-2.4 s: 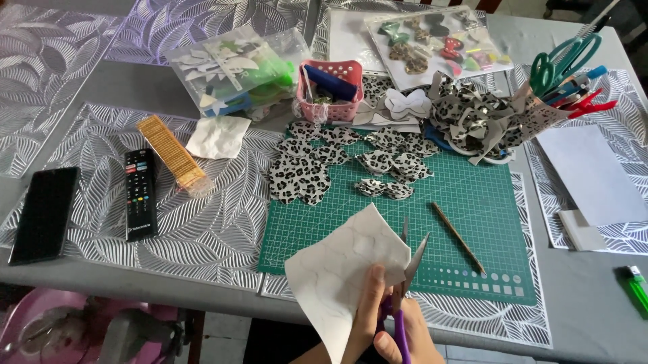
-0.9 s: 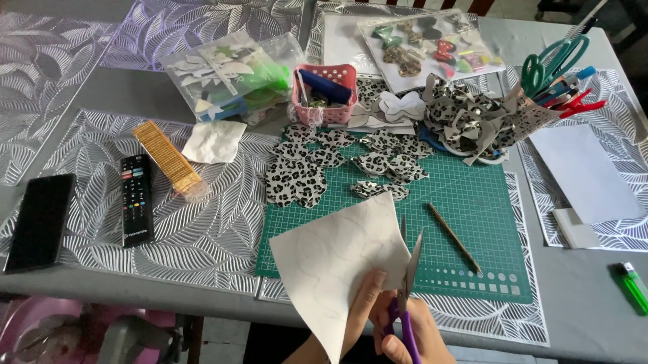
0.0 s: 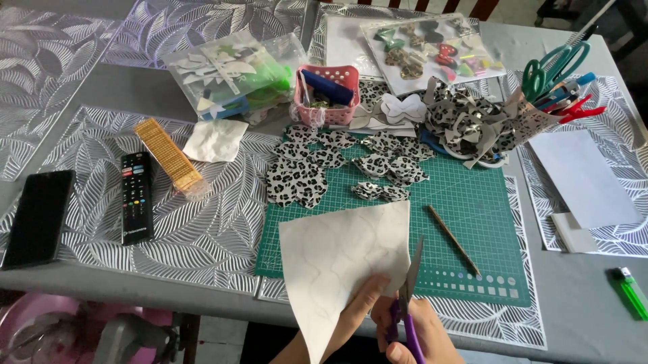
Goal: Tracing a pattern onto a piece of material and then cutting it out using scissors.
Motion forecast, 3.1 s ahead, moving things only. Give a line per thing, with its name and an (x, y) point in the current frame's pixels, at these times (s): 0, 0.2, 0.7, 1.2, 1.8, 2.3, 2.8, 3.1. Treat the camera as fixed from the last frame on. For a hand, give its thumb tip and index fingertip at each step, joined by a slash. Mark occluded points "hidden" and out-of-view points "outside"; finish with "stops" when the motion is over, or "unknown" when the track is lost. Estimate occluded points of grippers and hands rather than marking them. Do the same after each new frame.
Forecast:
white-backed fabric sheet with traced pattern: (340, 265) (340, 265) (340, 266) (343, 265) (344, 262) (344, 261) (349, 276) (353, 279)
left hand: (384, 283)/(387, 268) (380, 301)/(389, 271) (382, 276)/(375, 251) (382, 280)/(381, 257) (376, 283)/(372, 252) (376, 281)/(378, 265) (379, 334)/(386, 291) (382, 325)/(385, 291)
right hand: (388, 351)/(383, 333) (386, 351)/(387, 339) (383, 352)/(387, 342) (389, 350)/(385, 337) (390, 353)/(403, 346) (390, 354)/(410, 346) (392, 353)/(386, 342) (391, 349)/(375, 317)

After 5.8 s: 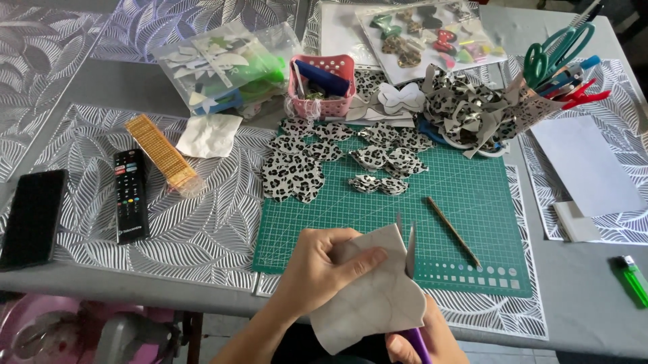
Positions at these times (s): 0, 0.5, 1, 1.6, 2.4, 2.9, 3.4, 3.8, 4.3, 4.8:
purple-handled scissors: (411, 288) (409, 292) (406, 297) (404, 303) (407, 305) (410, 308) (416, 308) (417, 309) (416, 308) (409, 299)
white-backed fabric sheet with traced pattern: (373, 293) (365, 299) (354, 300) (345, 303) (336, 308) (330, 310) (327, 312) (327, 313) (333, 312) (354, 311)
left hand: (382, 257)/(370, 272) (382, 268)/(378, 270) (377, 272)/(370, 279) (379, 280)/(371, 285) (376, 282)/(379, 281) (376, 283)/(370, 284) (375, 290)/(372, 286) (374, 291)/(371, 291) (379, 279)/(383, 280) (394, 272)/(393, 280)
right hand: (389, 343)/(375, 326) (389, 347)/(390, 348) (388, 348)/(393, 351) (389, 351)/(390, 347) (401, 354)/(407, 343) (403, 360)/(416, 345) (412, 329)/(426, 343) (411, 339)/(425, 346) (398, 352)/(426, 344) (382, 339)/(379, 330)

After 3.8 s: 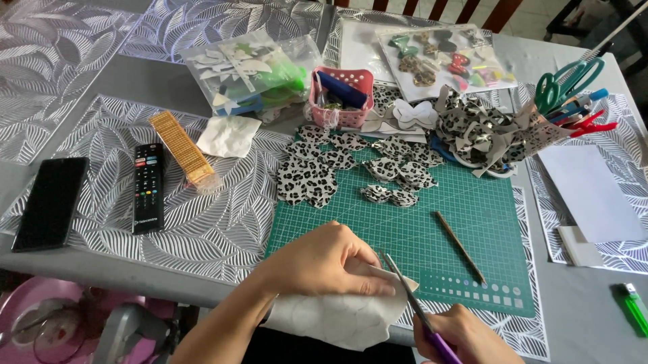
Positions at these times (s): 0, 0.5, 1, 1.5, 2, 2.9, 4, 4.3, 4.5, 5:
purple-handled scissors: (424, 320) (424, 318) (419, 308) (455, 255) (418, 227) (432, 289) (393, 298) stops
white-backed fabric sheet with traced pattern: (342, 313) (348, 313) (368, 314) (366, 299) (348, 263) (371, 231) (387, 227) (389, 227) (391, 232) (381, 225)
left hand: (391, 294)/(385, 295) (396, 283)/(397, 286) (410, 278)/(406, 287) (407, 269)/(392, 263) outside (366, 264)/(359, 249) (376, 272)/(369, 239) (377, 274)/(370, 238) (375, 264)/(370, 238) (376, 272)/(367, 240)
right hand: (416, 350)/(431, 357) (406, 361)/(432, 355) (392, 345)/(387, 338) (412, 282)/(436, 282) (374, 252)/(399, 253) (419, 332)/(412, 321) (375, 342)/(386, 322) (374, 338)/(390, 324) (374, 339)/(392, 325) (378, 341)/(379, 330)

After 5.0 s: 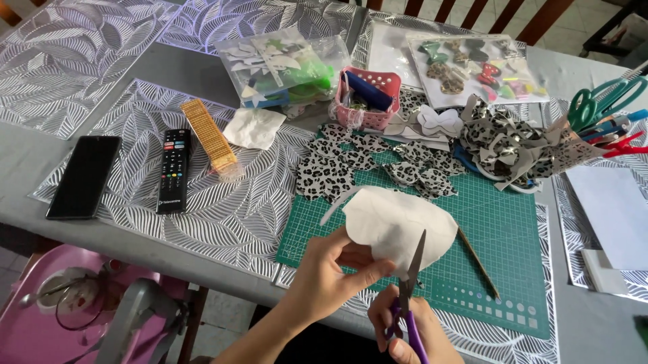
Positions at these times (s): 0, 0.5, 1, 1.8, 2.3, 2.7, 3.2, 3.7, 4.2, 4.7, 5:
purple-handled scissors: (404, 301) (400, 300) (403, 304) (409, 306) (409, 308) (410, 308) (413, 310) (414, 310) (414, 316) (407, 305) (409, 308)
white-backed fabric sheet with traced pattern: (399, 226) (396, 230) (398, 233) (406, 239) (407, 248) (404, 253) (404, 256) (411, 261) (395, 253) (409, 255) (407, 261)
left hand: (391, 272)/(383, 240) (387, 272)/(382, 243) (387, 269)/(382, 241) (390, 275)/(389, 247) (394, 279)/(398, 225) (391, 281)/(398, 225) (388, 285)/(396, 221) (389, 286)/(400, 222) (383, 270)/(396, 215) (391, 281)/(408, 224) (389, 284)/(409, 227)
right hand: (389, 340)/(388, 330) (386, 339)/(386, 330) (382, 343)/(392, 338) (392, 347)/(405, 342) (397, 352)/(398, 340) (399, 353)/(412, 347) (408, 354)/(414, 348) (408, 354)/(422, 351) (394, 363)/(411, 358) (406, 353)/(403, 344) (406, 355)/(410, 348)

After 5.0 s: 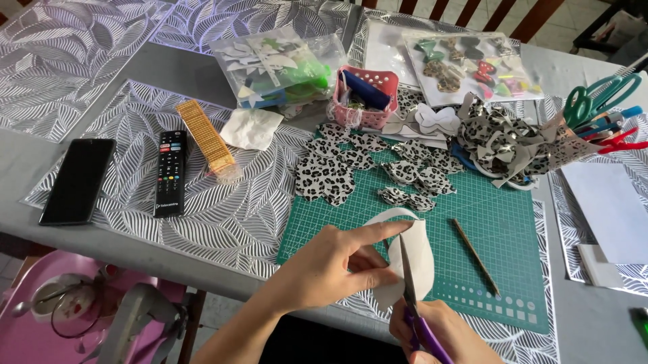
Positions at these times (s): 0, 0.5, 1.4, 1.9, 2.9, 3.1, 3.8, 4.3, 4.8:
purple-handled scissors: (412, 306) (416, 313) (417, 309) (398, 320) (400, 312) (404, 313) (410, 308) (411, 305) (415, 305)
white-backed fabric sheet with traced pattern: (410, 260) (410, 264) (405, 264) (389, 271) (405, 265) (417, 269) (429, 248) (431, 249) (439, 257)
left hand: (393, 283)/(411, 225) (393, 287)/(413, 231) (396, 278)/(407, 225) (389, 280)/(386, 268) (393, 280)/(397, 269) (396, 265)/(384, 268) (397, 269)/(387, 273) (396, 269)/(387, 273) (408, 267)/(401, 278)
right hand: (411, 354)/(414, 346) (408, 360)/(423, 351) (407, 357)/(421, 353) (377, 350)/(391, 350) (379, 346)/(389, 350) (384, 347)/(394, 350) (395, 344)/(385, 336) (389, 339)/(384, 344) (397, 343)/(388, 338)

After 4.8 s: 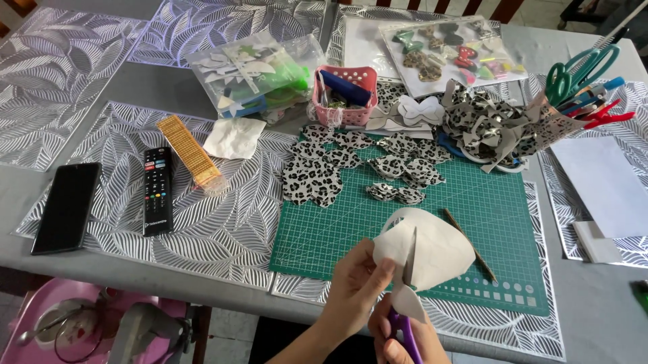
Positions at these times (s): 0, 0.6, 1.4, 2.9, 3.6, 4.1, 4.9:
white-backed fabric sheet with traced pattern: (422, 251) (422, 250) (428, 268) (422, 270) (420, 266) (423, 272) (417, 273)
left hand: (392, 264)/(387, 275) (390, 266)/(388, 277) (393, 272)/(392, 281) (393, 264)/(370, 285) (389, 270)/(369, 288) (398, 280)/(375, 300) (393, 277)/(378, 293)
right hand: (387, 341)/(381, 335) (390, 341)/(390, 337) (396, 348)/(389, 343) (401, 348)/(371, 334) (393, 354)/(403, 348) (407, 358)/(403, 343) (398, 353)/(412, 346)

